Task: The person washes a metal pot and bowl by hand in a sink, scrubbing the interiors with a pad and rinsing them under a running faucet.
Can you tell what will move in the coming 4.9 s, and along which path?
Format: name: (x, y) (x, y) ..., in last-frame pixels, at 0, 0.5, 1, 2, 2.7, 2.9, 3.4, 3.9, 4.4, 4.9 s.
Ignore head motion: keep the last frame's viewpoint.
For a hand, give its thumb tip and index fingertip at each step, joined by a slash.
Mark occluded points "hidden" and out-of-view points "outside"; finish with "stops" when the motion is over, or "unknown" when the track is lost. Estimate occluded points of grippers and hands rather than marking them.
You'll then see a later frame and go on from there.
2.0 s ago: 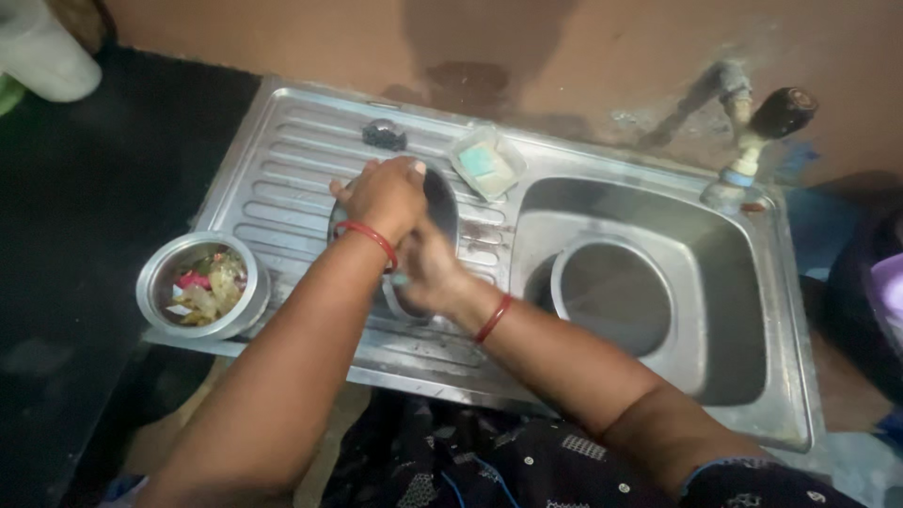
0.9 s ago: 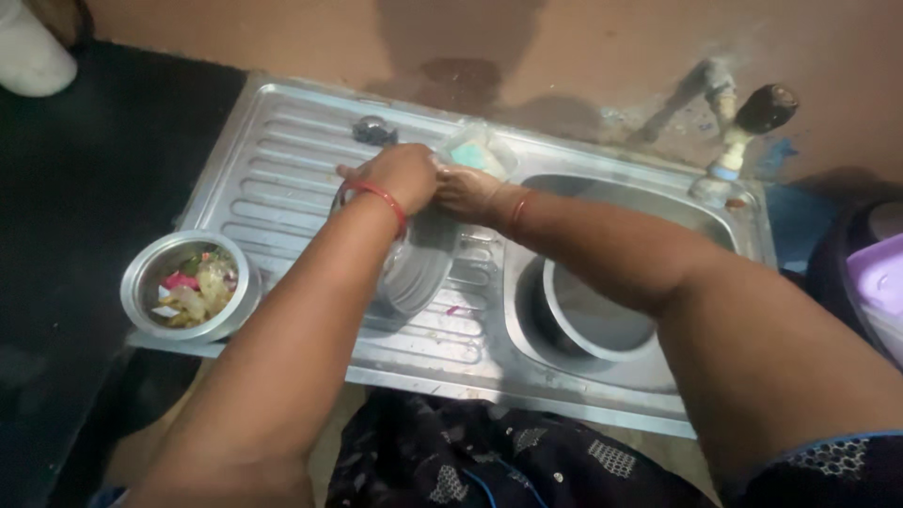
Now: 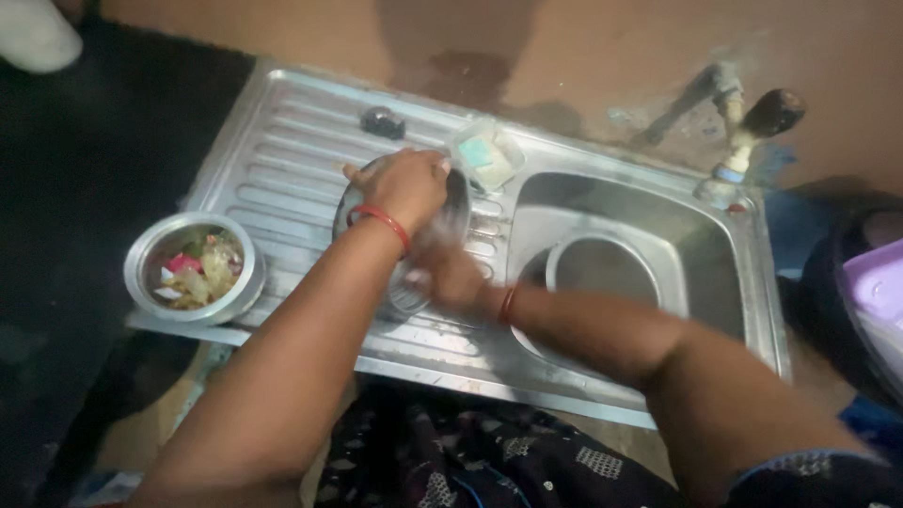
aluminium pot with silver sides and burnt base: (412, 233) (413, 247) (415, 235) (465, 251) (466, 250) (457, 263) (442, 246) stops
dark soapy scouring pad: hidden hidden (408, 300) (432, 299) hidden hidden hidden hidden hidden hidden
left hand: (439, 167)/(441, 165) (433, 174)/(438, 175) (435, 178)/(429, 160) (448, 205)/(472, 168) (472, 196)/(506, 169) (453, 210)/(477, 177) (462, 206)/(488, 170) (419, 203)/(465, 164) (409, 206)/(451, 163) (423, 208)/(451, 163)
right hand: (417, 277)/(412, 253) (442, 208)/(424, 194) (405, 321)/(393, 296) (427, 305)/(421, 294) (420, 294)/(410, 309) (442, 348)/(421, 317) (445, 316)/(421, 280) (367, 275)/(362, 252) (373, 259)/(361, 239) (381, 236)/(373, 229)

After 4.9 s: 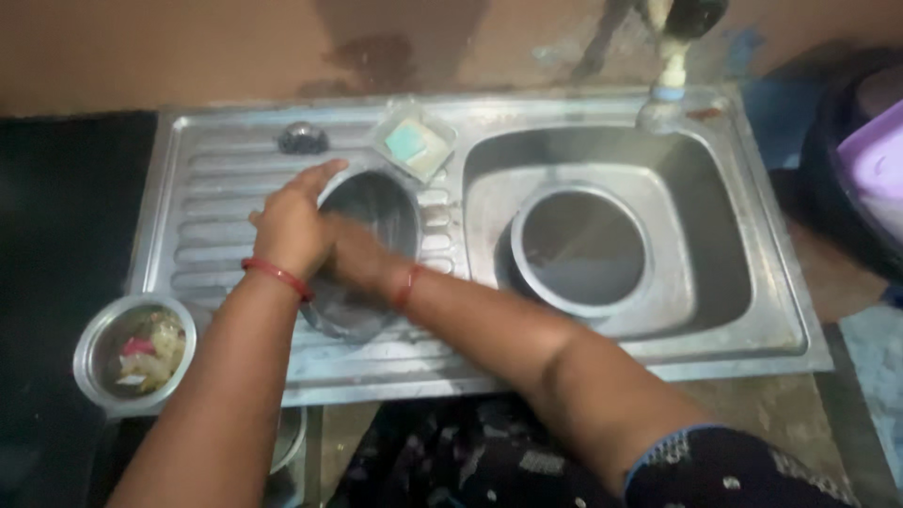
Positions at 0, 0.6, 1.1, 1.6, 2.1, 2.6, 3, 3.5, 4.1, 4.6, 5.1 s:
aluminium pot with silver sides and burnt base: (357, 251) (359, 259) (364, 256) (436, 221) (563, 185) (541, 170) (497, 182) (498, 189) (503, 194) (536, 213) (513, 222)
dark soapy scouring pad: hidden hidden hidden hidden hidden hidden (603, 116) (586, 244) (536, 230) (540, 133) (547, 124)
left hand: (329, 219)/(342, 165) (322, 221)/(344, 170) (323, 206)/(310, 188) (407, 245)/(398, 168) (516, 222)/(521, 164) (489, 209)/(491, 191) (430, 194)/(395, 193) (405, 194)/(410, 182) (439, 185)/(465, 209) (458, 222)/(502, 220) (475, 244)/(446, 237)
right hand: (304, 257)/(297, 252) (345, 241)/(349, 236) (408, 180)/(396, 184) (474, 108)/(480, 118) (649, 69)/(634, 79) (619, 89)/(603, 105) (574, 134)/(599, 105) (555, 260)/(575, 238) (493, 295)/(481, 245) (514, 226)/(527, 122) (522, 175)/(511, 147)

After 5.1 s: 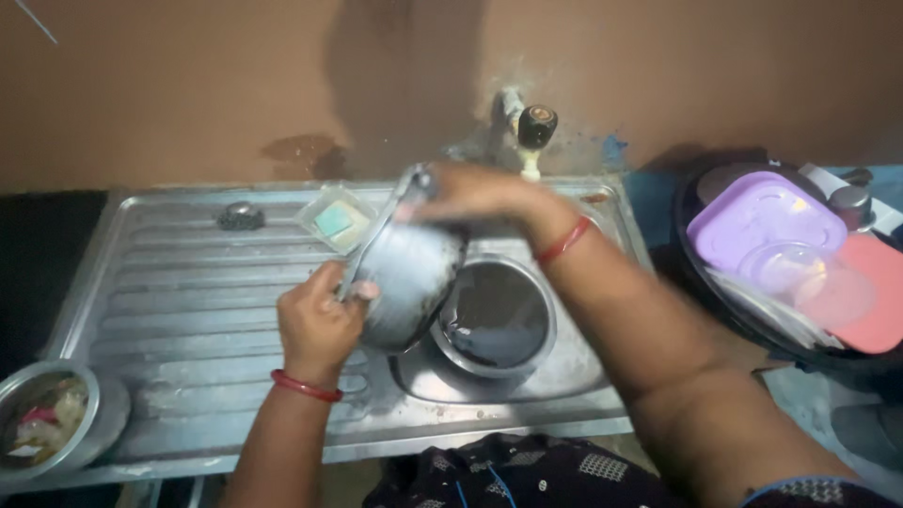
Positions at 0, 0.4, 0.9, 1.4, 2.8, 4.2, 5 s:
aluminium pot with silver sides and burnt base: (405, 265) (273, 194) (191, 269) (435, 267) (522, 288) (505, 297) (503, 302)
dark soapy scouring pad: (422, 183) (384, 276) (348, 210) stops
black tap knob: (536, 126) (536, 126) (536, 126) (524, 119) (533, 106) stops
left hand: (370, 284)/(346, 279) (196, 292)/(236, 269) (132, 333)/(165, 345) (425, 283)/(401, 287) (491, 316)/(497, 321) (470, 271)/(466, 255) (468, 276)/(462, 264)
right hand: (406, 225)/(409, 203) (402, 207)/(367, 237) (367, 173)/(366, 185) (489, 126)/(520, 114) (500, 224)/(503, 218) (477, 252)/(473, 245) (476, 257)/(473, 249)

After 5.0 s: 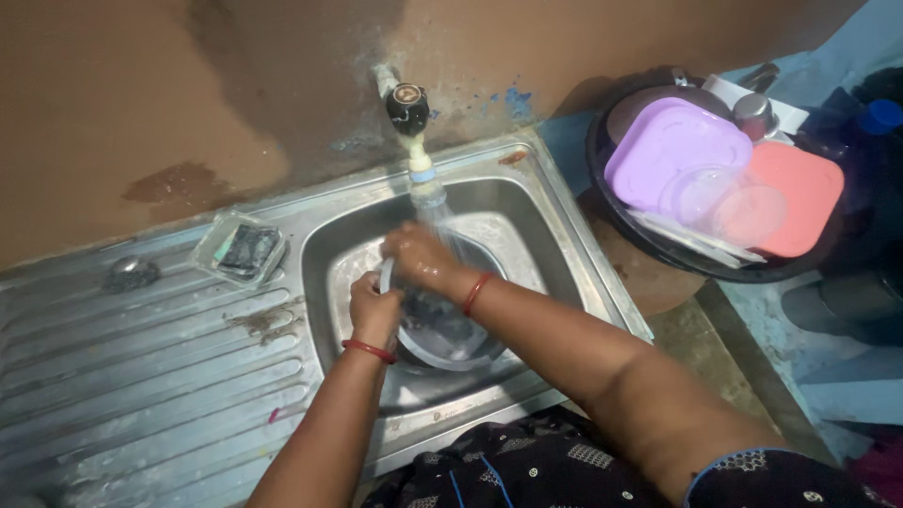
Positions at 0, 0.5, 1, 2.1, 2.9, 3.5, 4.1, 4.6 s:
aluminium pot with silver sides and burnt base: (444, 302) (434, 300) (454, 263) (439, 260) (419, 263) (432, 253) (503, 237) (466, 285)
left hand: (399, 289)/(390, 277) (388, 294)/(385, 275) (408, 280)/(403, 269) (372, 247)/(384, 244) (354, 272)/(363, 267) (387, 276)/(392, 271) (435, 220)/(439, 230) (425, 253)/(431, 244)
right hand: (408, 261)/(402, 253) (419, 238)/(415, 232) (500, 240)/(492, 213) (501, 286)/(514, 247) (475, 300)/(480, 280) (494, 271)/(500, 251) (576, 235)/(572, 219) (489, 324)/(482, 314)

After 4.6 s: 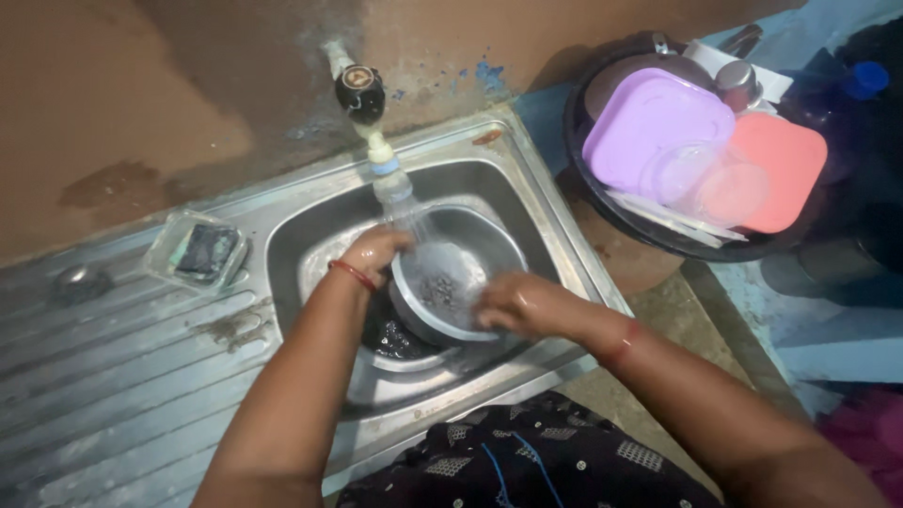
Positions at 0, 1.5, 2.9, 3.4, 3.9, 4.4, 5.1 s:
aluminium pot with silver sides and burnt base: (456, 275) (430, 247) (487, 185) (633, 62) (668, 38) (647, 16) (647, 16)
wide aluminium pot with blackened sides: (398, 336) (398, 336) (398, 336) (398, 336) (398, 336) (398, 336) (399, 308)
black tap knob: (360, 93) (360, 93) (396, 58) (406, 66) (412, 59) (403, 68) (340, 123)
left hand: (410, 243)/(416, 233) (390, 239)/(384, 206) (395, 81)/(366, 54) (392, 95)/(368, 58) (396, 99)/(361, 46) (395, 101)/(353, 47) (340, 287)/(340, 298)
right hand: (484, 316)/(475, 305) (414, 242)/(402, 248) (584, 181)/(546, 169) (755, 93)/(722, 65) (737, 44)/(726, 24) (719, 20)/(723, 11) (452, 340)/(433, 346)

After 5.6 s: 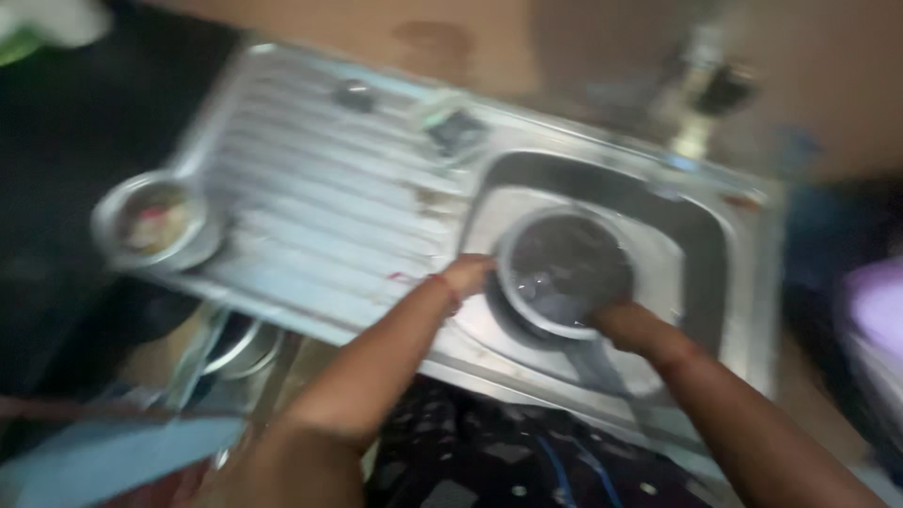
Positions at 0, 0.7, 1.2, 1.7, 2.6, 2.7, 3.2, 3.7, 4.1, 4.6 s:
wide aluminium pot with blackened sides: (564, 275) (568, 270) (555, 253) (556, 245) (626, 260) (629, 261) (555, 239) (375, 222) (369, 219) (359, 221)
left hand: (494, 274)/(505, 270) (405, 246)/(415, 241) (386, 257)/(397, 252) (391, 259)/(401, 254) (411, 241)/(422, 236) (411, 237)/(421, 234) (385, 219)/(406, 219) (322, 225)/(324, 201) (313, 238)/(307, 208) (307, 244)/(302, 223)
right hand: (612, 332)/(585, 321) (600, 314)/(585, 309) (593, 281)/(591, 279) (578, 258)/(579, 242) (713, 249)/(690, 250) (721, 257)/(698, 256) (583, 278)/(591, 269) (415, 294)/(408, 288) (483, 251)/(480, 241) (518, 195)/(512, 173)

